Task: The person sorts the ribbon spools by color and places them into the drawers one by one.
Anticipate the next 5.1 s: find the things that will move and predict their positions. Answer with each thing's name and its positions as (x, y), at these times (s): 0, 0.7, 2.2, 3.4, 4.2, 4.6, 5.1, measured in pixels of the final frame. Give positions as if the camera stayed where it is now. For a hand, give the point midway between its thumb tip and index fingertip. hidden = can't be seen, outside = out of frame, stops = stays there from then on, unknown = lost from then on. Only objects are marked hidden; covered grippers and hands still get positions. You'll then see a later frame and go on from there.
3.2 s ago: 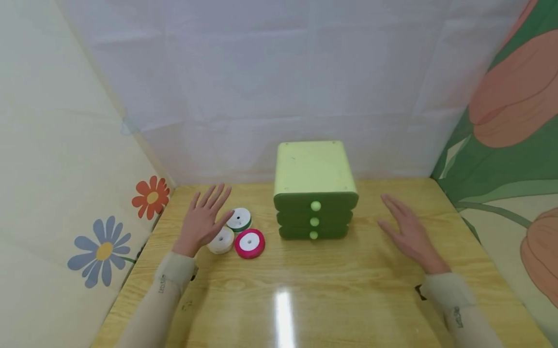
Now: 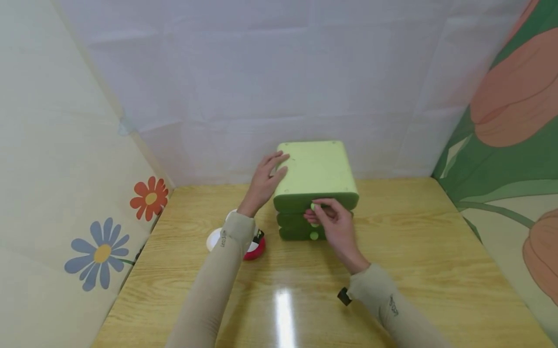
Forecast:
green drawer with round knob: (316, 203) (316, 203) (316, 206) (317, 210) (317, 212) stops
right hand: (304, 205) (303, 205) (304, 211) (305, 217) (306, 222) (306, 225) (307, 228)

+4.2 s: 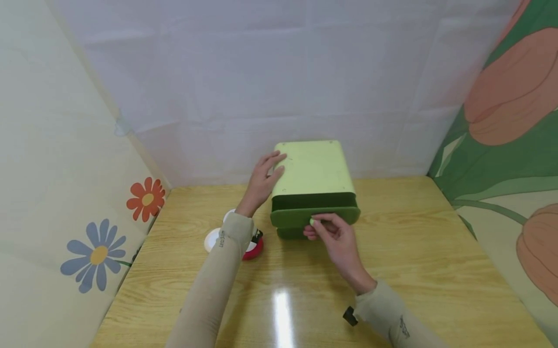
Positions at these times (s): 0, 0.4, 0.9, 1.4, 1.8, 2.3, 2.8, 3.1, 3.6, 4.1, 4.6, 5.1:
green drawer with round knob: (315, 211) (315, 212) (315, 214) (315, 216) (316, 217) (317, 221) (318, 224) (319, 225) (318, 226) (319, 228) stops
right hand: (303, 221) (303, 224) (304, 228) (304, 231) (304, 234) (305, 241) (307, 251) (307, 253) (307, 255) (307, 260) (308, 263) (309, 266)

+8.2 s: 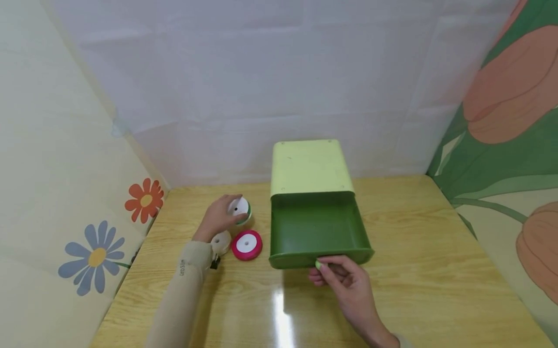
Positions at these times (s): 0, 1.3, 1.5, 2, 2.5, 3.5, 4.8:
green ribbon spool: (240, 210) (259, 179) (266, 180) (287, 191) (300, 205) (297, 218) (297, 218)
left hand: (235, 205) (255, 175) (262, 176) (282, 188) (297, 203) (298, 201) (276, 167)

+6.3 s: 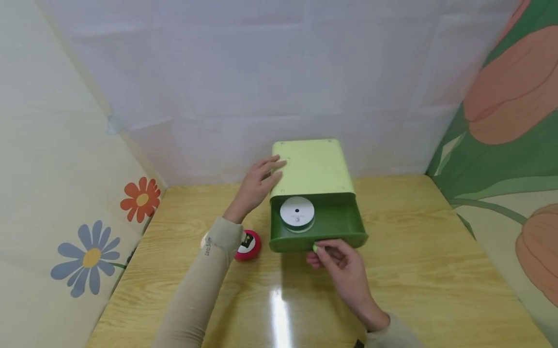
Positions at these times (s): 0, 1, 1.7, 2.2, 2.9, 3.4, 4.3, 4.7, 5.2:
green drawer with round knob: (317, 223) (316, 217) (315, 214) (315, 210) (313, 206) stops
right hand: (306, 250) (304, 235) (303, 225) (303, 219) (301, 210) (300, 207) (302, 207) (316, 216) (302, 226)

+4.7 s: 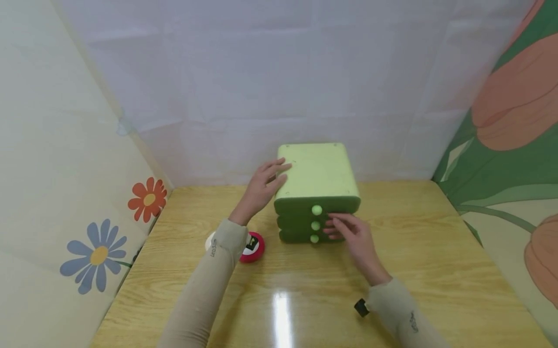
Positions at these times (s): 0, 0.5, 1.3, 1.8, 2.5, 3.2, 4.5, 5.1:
green drawer with round knob: (315, 223) (315, 223) (315, 223) (316, 223) (315, 225) (316, 228) (318, 232) (318, 234)
right hand: (320, 219) (306, 229) (303, 226) (303, 227) (304, 229) (305, 234) (306, 245) (307, 248)

